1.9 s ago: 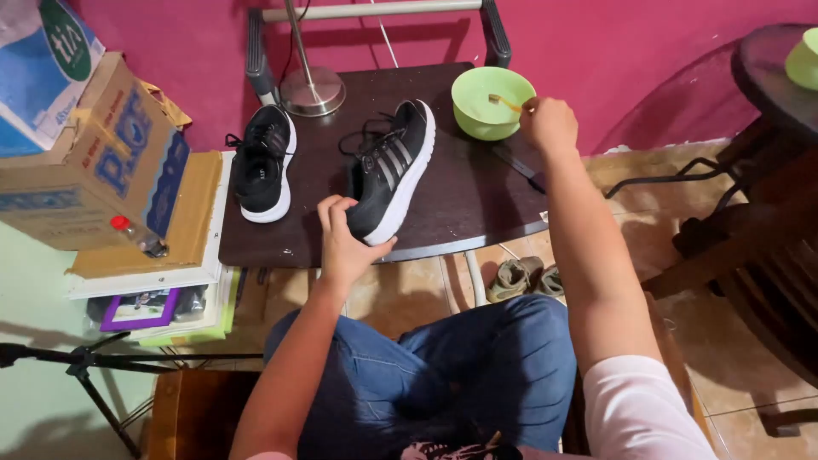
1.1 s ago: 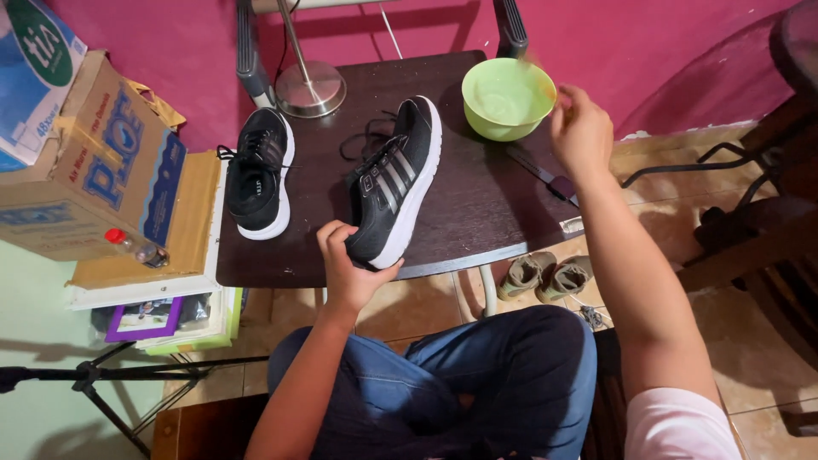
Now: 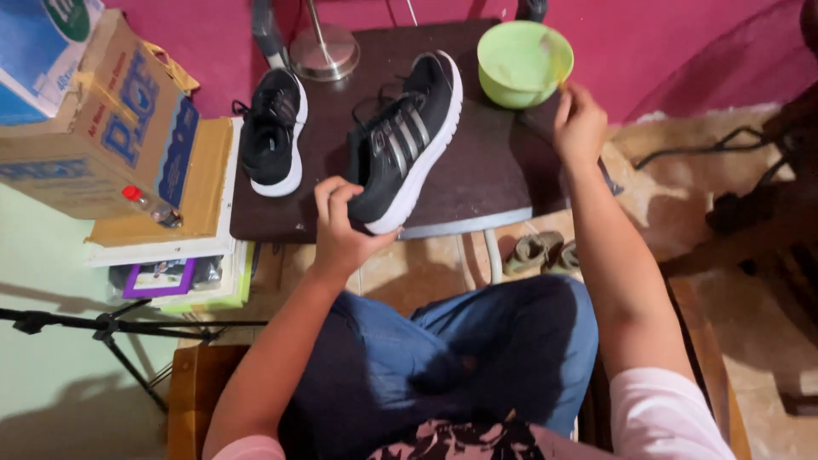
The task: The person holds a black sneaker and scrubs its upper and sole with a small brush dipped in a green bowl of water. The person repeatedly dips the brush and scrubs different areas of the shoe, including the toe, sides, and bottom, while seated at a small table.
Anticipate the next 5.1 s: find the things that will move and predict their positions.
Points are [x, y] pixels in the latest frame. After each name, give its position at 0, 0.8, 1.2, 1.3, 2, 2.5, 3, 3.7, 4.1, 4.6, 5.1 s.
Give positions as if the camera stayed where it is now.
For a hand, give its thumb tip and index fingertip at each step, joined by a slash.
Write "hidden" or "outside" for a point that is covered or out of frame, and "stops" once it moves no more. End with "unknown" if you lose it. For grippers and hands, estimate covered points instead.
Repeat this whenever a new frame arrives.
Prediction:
black sneaker with gray stripes and white sole: [406, 141] [412, 206] [437, 261] [438, 267] [433, 268] [437, 272] [433, 270] [430, 271] [425, 271] [432, 271] [431, 281]
yellow toothbrush: [555, 66] [448, 202] [457, 267] [450, 282] [459, 257] [454, 267] [448, 277] [457, 267] [445, 290] [445, 288] [436, 304]
left hand: [396, 227]/[360, 193] [383, 288]/[353, 245] [400, 339]/[379, 296] [403, 343]/[381, 299] [399, 343]/[380, 303] [405, 348]/[384, 306] [403, 349]/[378, 300] [402, 350]/[373, 298] [400, 350]/[371, 295] [404, 352]/[381, 299] [401, 353]/[394, 304]
right hand: [569, 96]/[567, 84] [493, 244]/[478, 218] [499, 310]/[480, 284] [494, 317]/[474, 294] [502, 295]/[484, 275] [498, 300]/[480, 282] [497, 308]/[479, 292] [502, 300]/[484, 283] [495, 313]/[480, 301] [493, 313]/[476, 299] [484, 326]/[467, 316]

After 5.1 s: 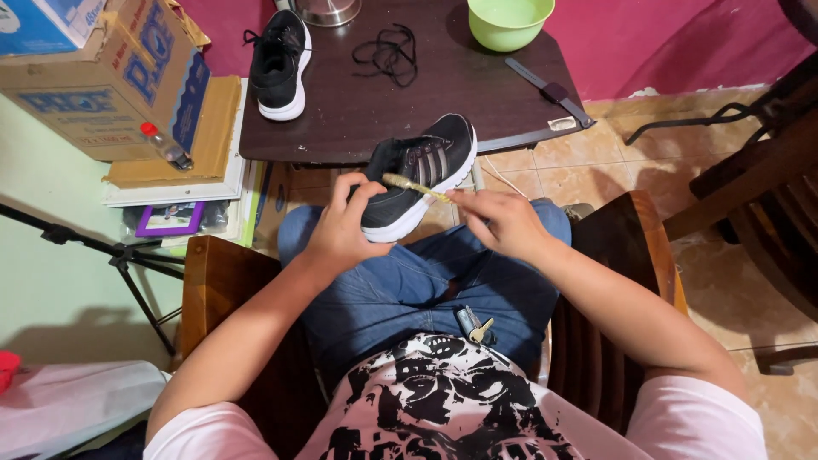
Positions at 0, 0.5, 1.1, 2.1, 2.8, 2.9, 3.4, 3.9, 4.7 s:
black sneaker with gray stripes and white sole: [418, 172] [409, 158] [407, 158] [404, 145] [403, 137] [403, 137] [412, 148] [414, 153] [415, 164]
yellow toothbrush: [421, 189] [424, 183] [430, 170] [428, 176] [457, 145] [434, 171] [443, 151] [450, 150] [433, 166]
left hand: [389, 241]/[384, 190] [391, 230]/[363, 176] [395, 229]/[359, 174] [391, 226]/[352, 174] [390, 224]/[351, 178] [391, 224]/[352, 178] [385, 226]/[366, 191] [382, 231]/[371, 194] [389, 237]/[380, 190]
right hand: [463, 210]/[448, 198] [465, 210]/[451, 195] [469, 202]/[455, 186] [469, 206]/[455, 191] [485, 193]/[478, 170] [467, 208]/[457, 187] [477, 194]/[468, 173] [479, 188]/[467, 166] [469, 203]/[456, 183]

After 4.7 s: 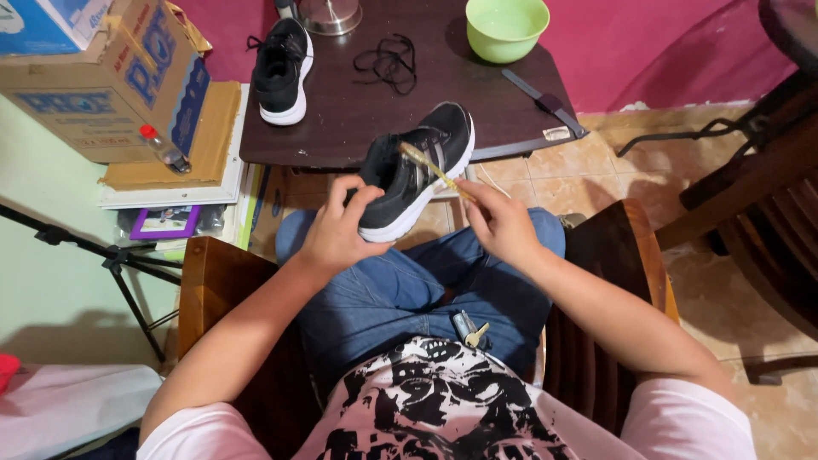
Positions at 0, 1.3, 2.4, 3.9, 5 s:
black sneaker with gray stripes and white sole: [415, 167] [403, 149] [397, 133] stops
left hand: [388, 238]/[380, 192] [390, 228]/[354, 173] [388, 222]/[346, 172] [382, 215]/[331, 163] [385, 219]/[340, 166]

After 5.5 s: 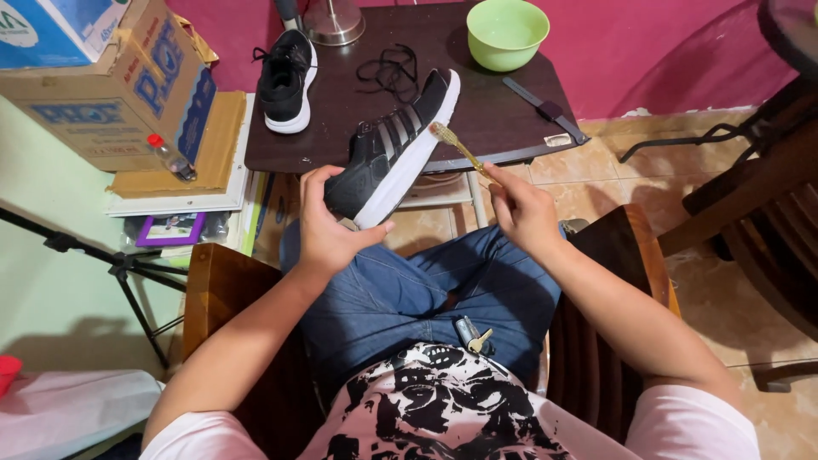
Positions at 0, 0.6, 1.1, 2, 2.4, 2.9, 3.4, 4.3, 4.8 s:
black sneaker with gray stripes and white sole: [392, 148] [395, 148] [396, 145] [416, 165] [418, 167] [418, 171] [415, 174] [405, 173] [403, 173]
yellow toothbrush: [464, 149] [430, 188] [447, 162] [421, 196] [440, 169] [435, 173] [448, 165] [433, 180] [416, 205]
left hand: [386, 224]/[338, 168] [390, 225]/[338, 173] [391, 228]/[345, 174] [400, 243]/[370, 185] [398, 246]/[378, 194] [393, 240]/[389, 202] [389, 245]/[386, 201] [391, 236]/[365, 183] [396, 237]/[360, 176]
right hand: [496, 190]/[485, 168] [469, 215]/[455, 199] [483, 201]/[471, 180] [465, 222]/[451, 206] [479, 206]/[467, 187] [483, 208]/[467, 190] [487, 201]/[474, 184] [468, 212]/[455, 190] [452, 227]/[437, 211]

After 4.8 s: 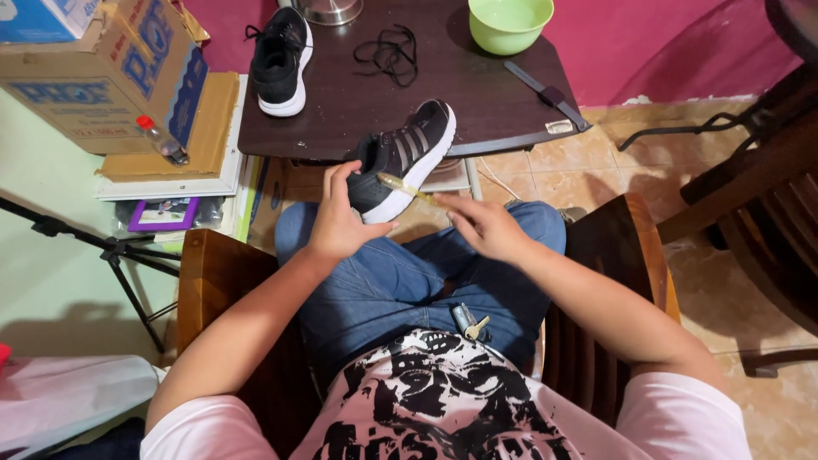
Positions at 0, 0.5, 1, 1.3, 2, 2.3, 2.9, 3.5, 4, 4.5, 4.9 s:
black sneaker with gray stripes and white sole: [401, 160] [404, 152] [397, 176] [397, 178] [397, 184] [399, 184] [395, 181] [406, 183] stops
yellow toothbrush: [414, 193] [419, 155] [427, 201] [418, 207] [413, 223] [418, 219] [417, 205] [414, 204] [410, 216] [418, 208] [413, 218]
left hand: [394, 225]/[357, 163] [400, 214]/[360, 143] [393, 239]/[342, 185] [393, 242]/[337, 189] [393, 244]/[334, 187] [395, 246]/[335, 187] [396, 243]/[330, 190] [403, 244]/[344, 187] [402, 244]/[342, 186] [405, 250]/[358, 188] [405, 247]/[347, 189]
right hand: [451, 216]/[436, 199] [453, 189]/[438, 168] [453, 230]/[447, 215] [443, 236]/[435, 221] [446, 243]/[435, 228] [449, 241]/[437, 227] [441, 238]/[430, 222] [438, 234]/[428, 218] [441, 239]/[431, 224] stops

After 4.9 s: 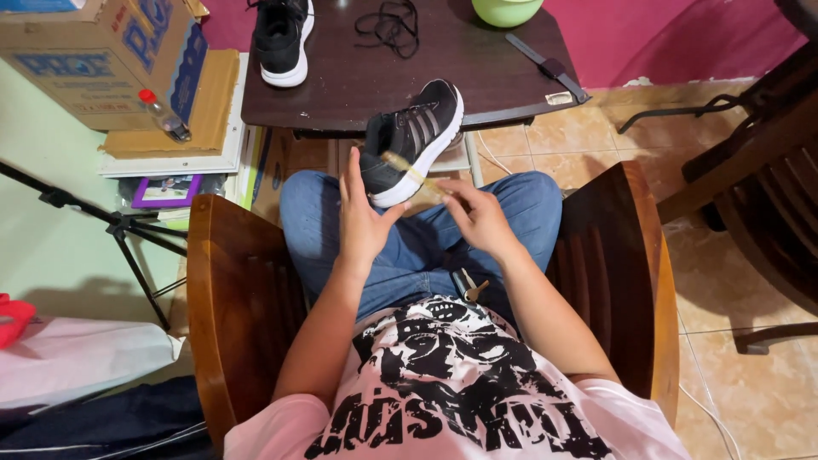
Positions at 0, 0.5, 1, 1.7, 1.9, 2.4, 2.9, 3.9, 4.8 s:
black sneaker with gray stripes and white sole: [410, 142] [404, 139] [400, 138] [394, 135] [392, 136] [390, 134] [400, 133] [407, 129] [413, 132]
yellow toothbrush: [417, 175] [410, 186] [435, 161] [454, 139] [456, 131] [422, 161] [423, 155] [432, 155] [415, 154]
left hand: [409, 205]/[353, 145] [403, 200]/[340, 147] [401, 198]/[334, 151] [398, 191]/[330, 156] [397, 192]/[330, 161] [395, 190]/[329, 163] [399, 188]/[336, 138] [404, 185]/[348, 116] [409, 192]/[354, 126]
right hand: [444, 198]/[433, 182] [439, 207]/[431, 194] [456, 187]/[449, 173] [475, 168]/[470, 153] [475, 158]/[471, 143] [448, 187]/[438, 171] [451, 177]/[439, 161] [462, 171]/[451, 159] [444, 183]/[433, 166]

